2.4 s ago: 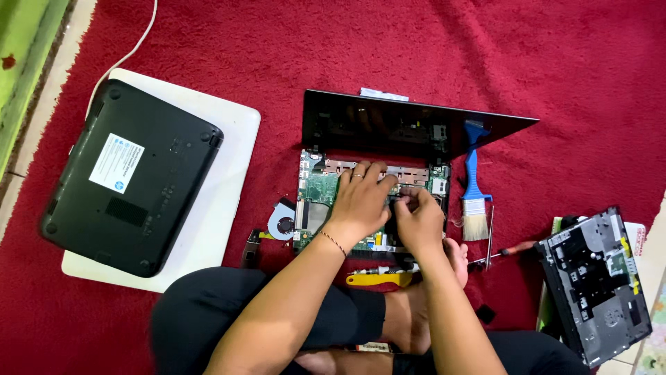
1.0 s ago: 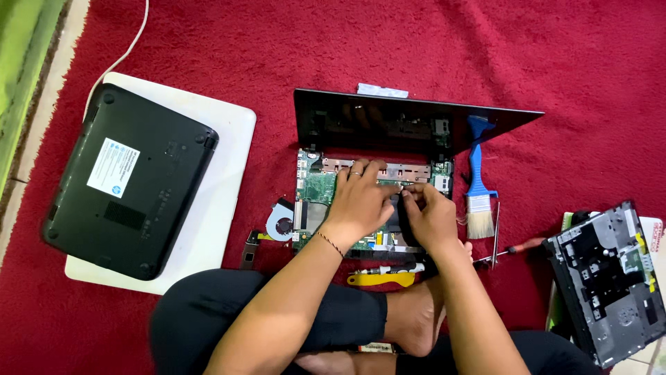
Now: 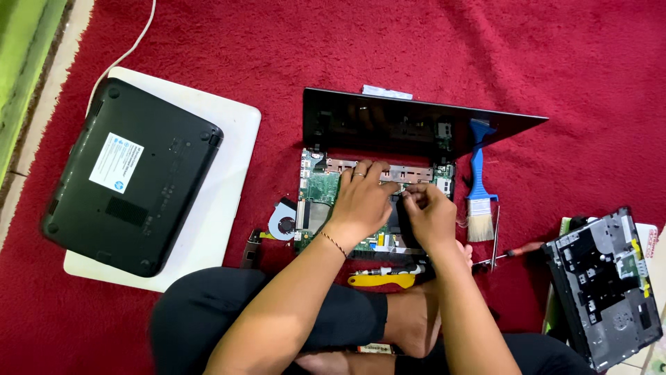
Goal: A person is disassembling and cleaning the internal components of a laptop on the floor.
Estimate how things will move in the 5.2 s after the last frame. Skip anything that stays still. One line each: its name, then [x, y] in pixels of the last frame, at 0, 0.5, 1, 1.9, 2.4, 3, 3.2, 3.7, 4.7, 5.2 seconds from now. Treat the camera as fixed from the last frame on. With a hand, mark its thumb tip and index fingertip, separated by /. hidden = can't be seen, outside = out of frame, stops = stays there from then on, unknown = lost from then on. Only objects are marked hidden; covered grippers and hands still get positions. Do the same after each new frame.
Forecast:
left hand: [385, 202]/[392, 190] [385, 202]/[393, 191] [386, 203]/[393, 192] [387, 204]/[394, 192] [385, 203]/[393, 193] [387, 203]/[394, 194] [387, 204]/[394, 194] [389, 204]/[395, 193] [404, 198]/[404, 194] [388, 194]/[391, 190]

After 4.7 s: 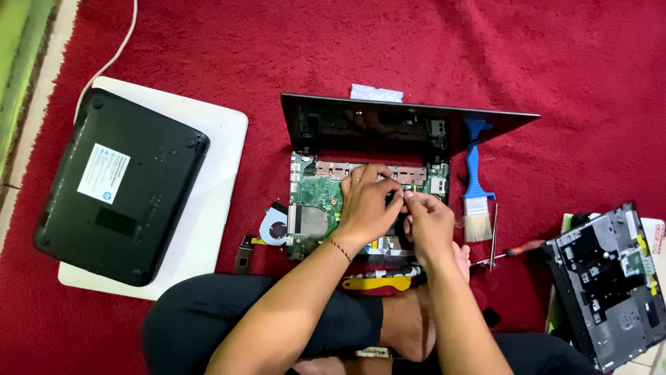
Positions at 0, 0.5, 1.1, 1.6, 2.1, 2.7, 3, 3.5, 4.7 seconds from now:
left hand: [398, 198]/[399, 193] [382, 194]/[386, 190] [381, 199]/[391, 193] [381, 199]/[389, 189] [380, 199]/[387, 191] [385, 197]/[393, 191] [382, 197]/[390, 188] [385, 199]/[394, 192] [383, 198]/[388, 189]

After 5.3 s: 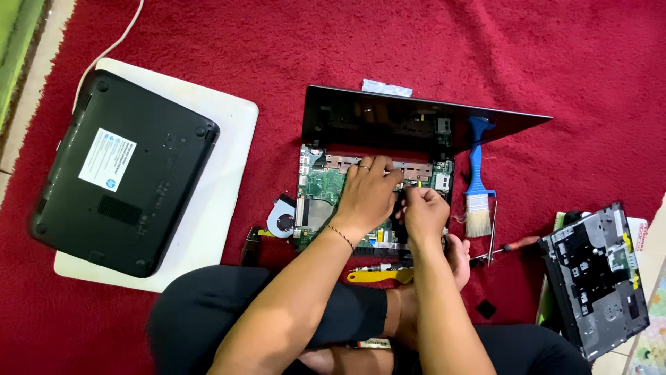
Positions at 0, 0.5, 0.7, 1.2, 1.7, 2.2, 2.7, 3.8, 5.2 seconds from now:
left hand: [389, 192]/[396, 182] [394, 192]/[402, 185] [392, 192]/[401, 187] [390, 195]/[397, 180] [386, 195]/[398, 181] [307, 208]/[309, 192] [285, 214]/[292, 205] [308, 175]/[312, 173] [315, 175]/[308, 166]
right hand: [408, 189]/[408, 199] [412, 188]/[406, 192] [410, 198]/[413, 192] [405, 195]/[405, 187] [405, 204]/[405, 187] [434, 200]/[446, 180] [433, 197]/[441, 183] [337, 177]/[337, 162] [330, 170]/[328, 159]

